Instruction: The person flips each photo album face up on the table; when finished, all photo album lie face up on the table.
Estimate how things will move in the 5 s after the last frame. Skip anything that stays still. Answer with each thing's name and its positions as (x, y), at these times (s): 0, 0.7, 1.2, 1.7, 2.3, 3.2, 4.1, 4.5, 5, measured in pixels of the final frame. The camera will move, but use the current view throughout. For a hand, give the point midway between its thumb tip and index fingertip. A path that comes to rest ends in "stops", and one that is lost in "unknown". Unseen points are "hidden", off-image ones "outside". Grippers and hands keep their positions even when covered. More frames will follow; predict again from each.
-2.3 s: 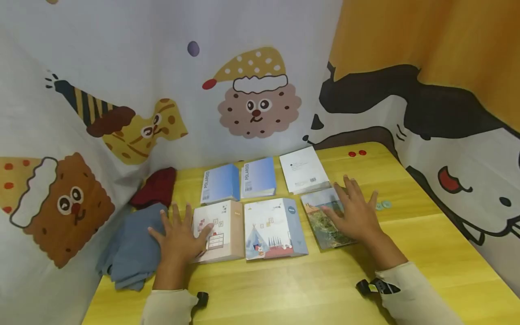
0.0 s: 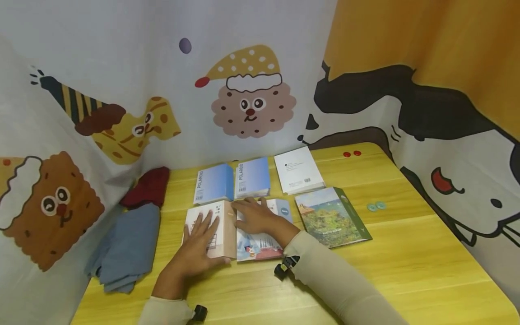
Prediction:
left hand: (225, 239) (226, 237) (229, 237) (223, 238) (217, 228) (209, 224) (199, 221) (196, 220) (201, 226)
right hand: (233, 213) (233, 213) (232, 212) (233, 214) (228, 206) (220, 210) (223, 223) (225, 226) (226, 229)

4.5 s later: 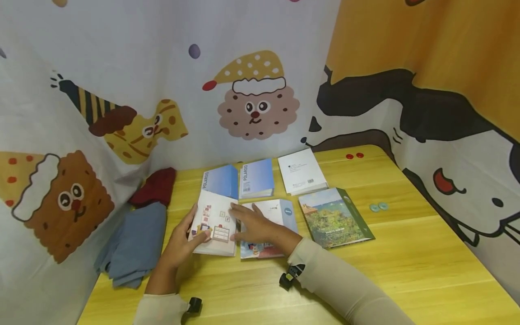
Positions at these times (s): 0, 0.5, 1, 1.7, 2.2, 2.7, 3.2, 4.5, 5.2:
photo album with blue tent illustration: (269, 229) (269, 229) (269, 229) (269, 229) (269, 229) (269, 229) (269, 229) (281, 219) (270, 222)
left hand: (203, 218) (206, 224) (206, 226) (208, 225) (208, 227) (213, 222) (268, 236) (279, 231) (260, 229)

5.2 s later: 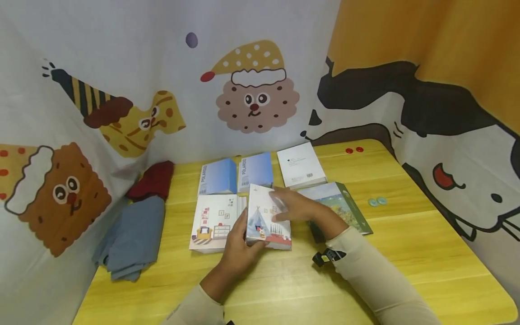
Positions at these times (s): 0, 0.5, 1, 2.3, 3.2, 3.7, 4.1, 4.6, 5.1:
green landscape photo album: (334, 211) (334, 211) (334, 211) (336, 212) (335, 204) (323, 205) (319, 210) stops
left hand: (259, 224) (268, 235) (301, 228) (334, 224) (332, 216) (322, 215) (317, 217) (296, 202) (228, 189)
right hand: (272, 205) (273, 205) (312, 191) (342, 185) (339, 186) (332, 195) (330, 197) (330, 196) (302, 191)

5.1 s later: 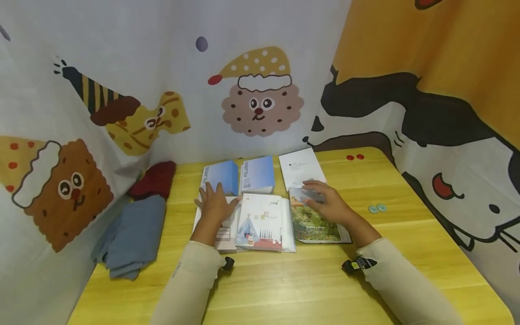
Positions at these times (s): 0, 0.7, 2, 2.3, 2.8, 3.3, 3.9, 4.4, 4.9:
small blue Polaroid album: (219, 179) (219, 179) (219, 178) (219, 178) (219, 178) (219, 173) (219, 169) (213, 170) (214, 176)
left hand: (230, 191) (229, 191) (217, 189) (217, 189) (218, 193) (216, 184) (213, 175) (212, 176) (209, 182)
right hand: (304, 195) (259, 193) (228, 194) (229, 196) (229, 198) (227, 194) (224, 189) (222, 194) (223, 194)

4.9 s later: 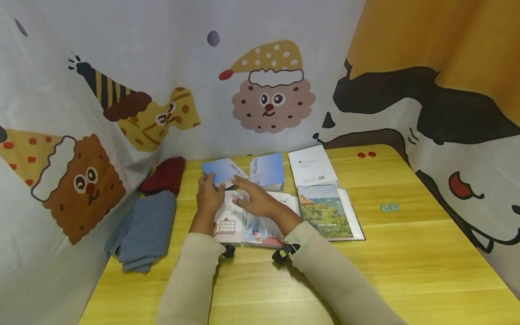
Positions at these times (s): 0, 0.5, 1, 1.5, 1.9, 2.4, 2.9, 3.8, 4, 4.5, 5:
left hand: (219, 178) (207, 179) (217, 182) (263, 181) (269, 184) (269, 176) (263, 179) (313, 185) (316, 188) stops
right hand: (233, 191) (244, 184) (260, 175) (281, 180) (279, 179) (275, 177) (284, 175) (332, 181) (331, 182) (331, 181) (329, 173)

